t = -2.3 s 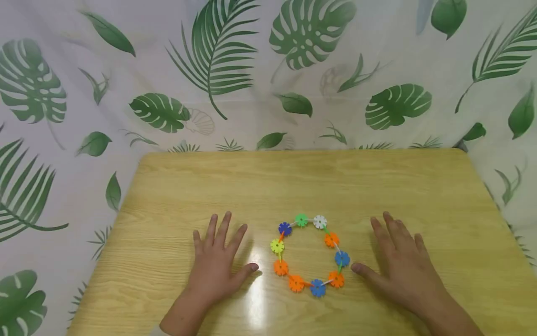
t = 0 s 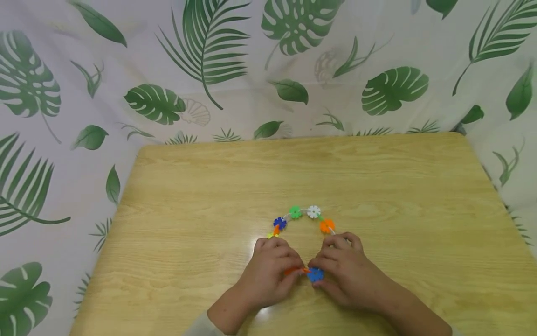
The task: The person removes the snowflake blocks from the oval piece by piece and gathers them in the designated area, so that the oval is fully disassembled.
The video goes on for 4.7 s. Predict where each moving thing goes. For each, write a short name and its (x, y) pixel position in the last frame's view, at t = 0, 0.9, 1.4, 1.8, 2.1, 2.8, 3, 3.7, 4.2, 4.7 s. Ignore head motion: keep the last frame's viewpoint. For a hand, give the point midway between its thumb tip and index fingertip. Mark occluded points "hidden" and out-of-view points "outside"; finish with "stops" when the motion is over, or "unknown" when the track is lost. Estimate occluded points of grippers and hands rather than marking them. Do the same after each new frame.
multicolored snowflake block ring: (304, 243) (302, 222) (291, 192) (292, 194) (293, 195) (294, 196) (293, 196) (298, 194) stops
blue snowflake block: (315, 274) (328, 243) (308, 198) (308, 198) (306, 200) (300, 200) (299, 199) (261, 184) (216, 182) (218, 191)
left hand: (309, 262) (293, 238) (291, 210) (295, 209) (304, 199) (302, 198) (301, 197) (265, 182) (228, 178) (230, 185)
right hand: (316, 267) (326, 240) (310, 197) (310, 197) (309, 200) (309, 198) (308, 197) (318, 192) stops

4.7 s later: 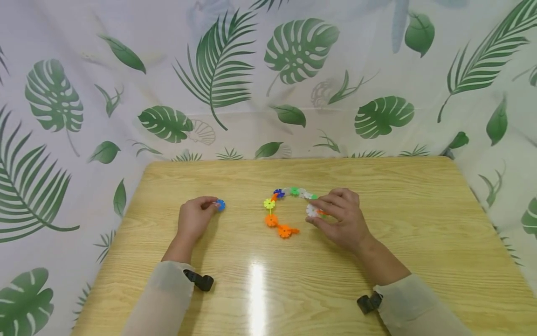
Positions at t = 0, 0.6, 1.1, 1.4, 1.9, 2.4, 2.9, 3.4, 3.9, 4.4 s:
white snowflake block: (312, 211) (312, 210) (311, 211) (312, 211) (312, 211) (311, 211) (306, 213) (305, 215) (304, 216) (300, 217)
orange snowflake block: (321, 213) (320, 212) (320, 213) (321, 212) (320, 212) (320, 212) (317, 215) (315, 217) (313, 222) (308, 221)
left hand: (231, 199) (229, 201) (229, 202) (230, 201) (248, 197) (278, 203) (302, 209) (308, 211) (306, 212) (302, 213)
right hand: (313, 207) (312, 208) (312, 207) (313, 207) (313, 207) (312, 208) (309, 211) (308, 213) (310, 218) (310, 218)

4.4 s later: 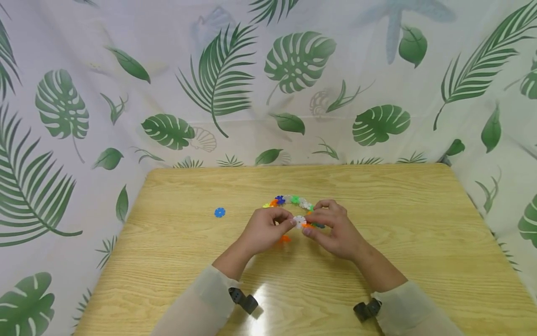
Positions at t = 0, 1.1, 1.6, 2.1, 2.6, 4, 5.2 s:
white snowflake block: (300, 222) (260, 208) (241, 211) (219, 210) (208, 212) stops
left hand: (301, 218) (266, 207) (247, 208) (228, 207) (218, 209) (218, 209) (290, 216)

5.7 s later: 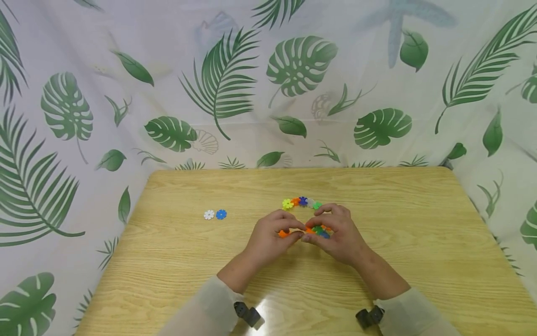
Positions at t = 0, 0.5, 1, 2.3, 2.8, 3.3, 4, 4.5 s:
orange snowflake block: (309, 231) (307, 229) (304, 226) (290, 225) (269, 217) (245, 213) (216, 214) (200, 215)
left hand: (309, 227) (308, 226) (305, 223) (292, 218) (275, 213) (252, 209) (225, 209) (211, 210)
right hand: (310, 230) (311, 229) (312, 224) (311, 225) (321, 223) (320, 225) stops

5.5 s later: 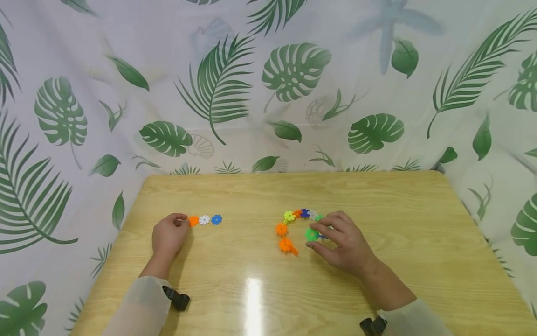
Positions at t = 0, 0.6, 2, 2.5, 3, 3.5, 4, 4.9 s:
green snowflake block: (311, 235) (311, 235) (307, 237) (307, 237) (302, 239) (300, 240) (298, 240) (276, 228)
left hand: (202, 215) (207, 216) (267, 227) (286, 228) (302, 231) (304, 233) (301, 233) (282, 223)
right hand: (313, 230) (313, 230) (310, 231) (308, 233) (304, 234) (304, 236) (308, 239) (318, 236)

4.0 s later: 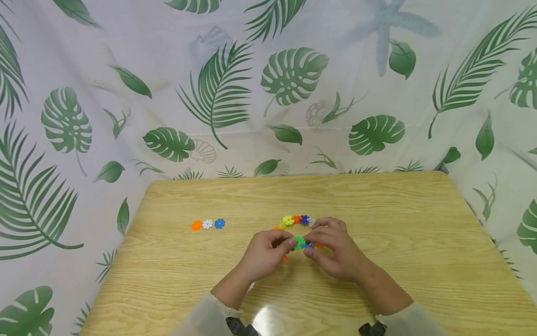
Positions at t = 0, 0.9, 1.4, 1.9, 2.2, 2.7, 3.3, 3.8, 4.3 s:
multicolored snowflake block ring: (300, 235) (314, 237) stops
green snowflake block: (300, 243) (278, 231) (267, 233) (245, 227) (229, 226) (205, 226) (187, 228) stops
left hand: (302, 235) (283, 226) (273, 227) (252, 222) (238, 221) (215, 221) (199, 222) stops

